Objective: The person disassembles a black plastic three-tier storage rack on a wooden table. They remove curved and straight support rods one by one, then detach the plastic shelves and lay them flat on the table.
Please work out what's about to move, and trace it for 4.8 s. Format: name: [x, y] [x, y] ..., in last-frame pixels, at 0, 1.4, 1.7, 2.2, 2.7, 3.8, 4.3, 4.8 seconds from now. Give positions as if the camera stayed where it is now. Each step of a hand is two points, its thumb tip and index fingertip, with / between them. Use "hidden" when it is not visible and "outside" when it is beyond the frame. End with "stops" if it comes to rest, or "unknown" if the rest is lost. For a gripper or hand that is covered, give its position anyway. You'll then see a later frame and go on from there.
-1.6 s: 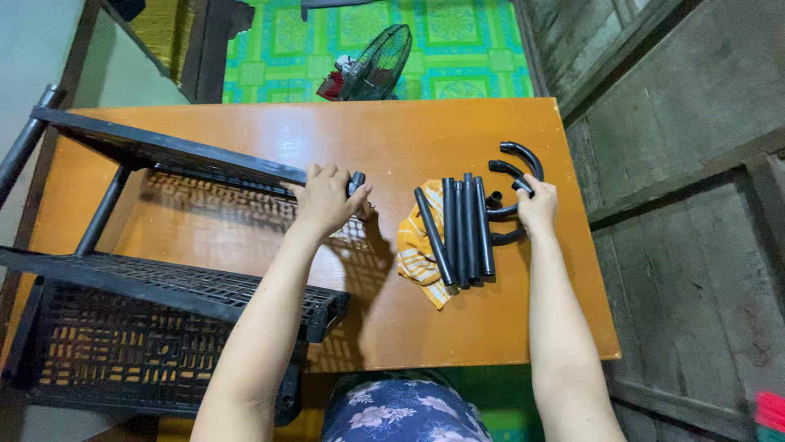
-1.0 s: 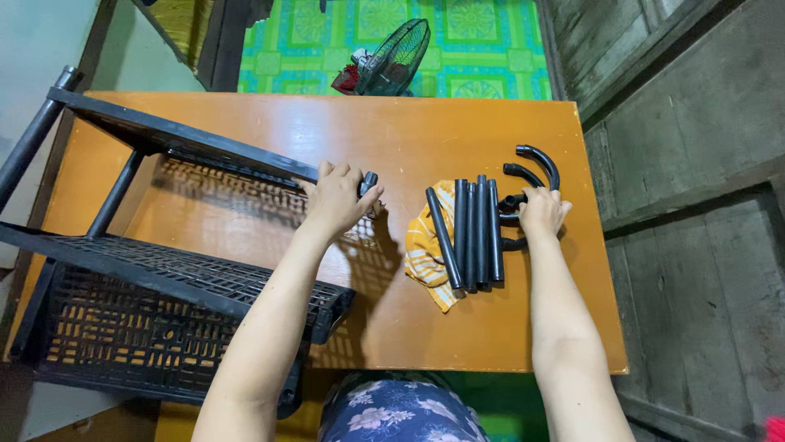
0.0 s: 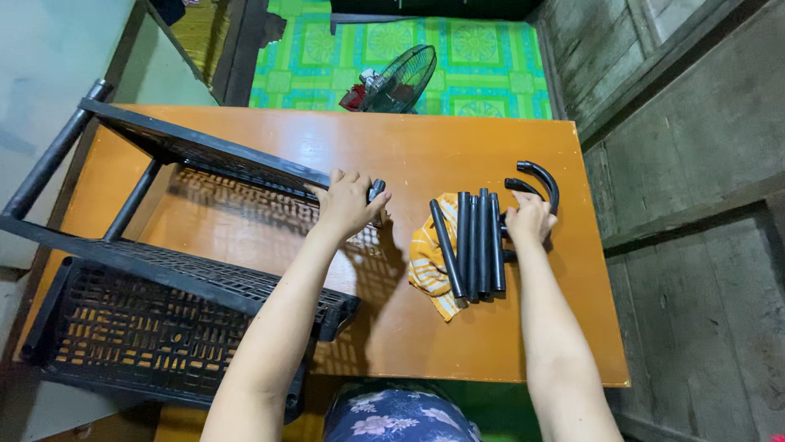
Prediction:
black plastic rack with two shelves and rods: [196, 223] [194, 240] [202, 265] [190, 268] [201, 252] [197, 240] [204, 235] [209, 227]
single black perforated plastic shelf: [166, 336] [166, 336] [166, 336] [172, 351] [180, 342] [183, 337] [186, 326] [178, 337]
left hand: [388, 196]/[370, 189] [295, 198]/[289, 182] [174, 286]/[150, 278] [221, 320]/[202, 315] [218, 329]/[174, 333] [227, 326]/[194, 332] [221, 297]/[201, 303] [156, 256]/[111, 254]
right hand: [510, 209]/[514, 193] [328, 330]/[319, 310] [326, 331]/[318, 312] [320, 321]/[311, 302] [341, 294]/[335, 278] [353, 276]/[347, 260] [354, 274]/[350, 258] [369, 256]/[365, 241]

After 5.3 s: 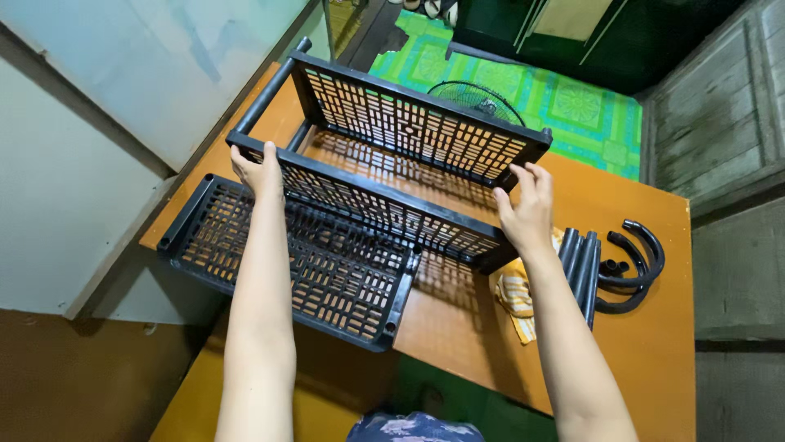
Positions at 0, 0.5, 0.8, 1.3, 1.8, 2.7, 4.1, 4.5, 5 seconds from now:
black plastic rack with two shelves and rods: [385, 167] [385, 162] [386, 166] [393, 150] [390, 140] [382, 163] [380, 156] [391, 167] [397, 177]
single black perforated plastic shelf: [292, 262] [292, 262] [292, 262] [292, 262] [292, 262] [292, 262] [288, 244] [283, 234] [282, 240]
left hand: [270, 144]/[233, 145] [273, 137]/[240, 142] [268, 141]/[240, 141] [264, 132]/[231, 130] [247, 157]/[213, 162] [267, 199]/[234, 212] [273, 278]/[233, 268] [259, 270]/[233, 251] [251, 183]/[257, 165]
right hand: [497, 191]/[514, 167] [481, 145]/[492, 114] [494, 139]/[498, 115] [519, 132]/[513, 110] [523, 104]/[516, 81] [443, 123]/[434, 113] [362, 185]/[348, 166] [396, 195]/[380, 177] [421, 212]/[402, 197]

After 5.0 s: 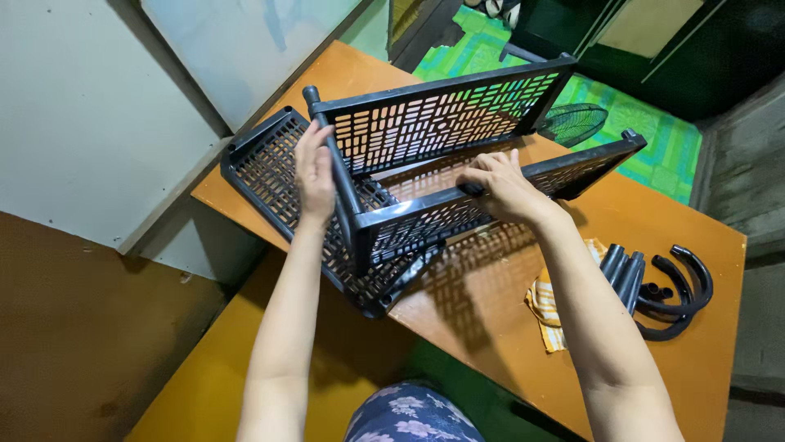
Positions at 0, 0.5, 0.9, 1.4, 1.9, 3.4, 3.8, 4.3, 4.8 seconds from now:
black plastic rack with two shelves and rods: [460, 166] [476, 180] [476, 189] [489, 197] [501, 202] [491, 204] [485, 203] [477, 200] [476, 200]
left hand: [323, 150]/[330, 134] [371, 147]/[361, 122] [382, 174]/[367, 162] [413, 194]/[396, 183] [432, 211]/[415, 202] [522, 306]/[522, 290] [523, 302]/[524, 288] [521, 302]/[524, 287] [516, 303]/[508, 290]
right hand: [477, 204]/[462, 186] [510, 212]/[501, 200] [536, 211]/[526, 205] [560, 230]/[545, 198] [548, 251]/[571, 210] [539, 283]/[562, 252] [537, 282]/[557, 247] [534, 283]/[549, 247] [542, 280]/[553, 249]

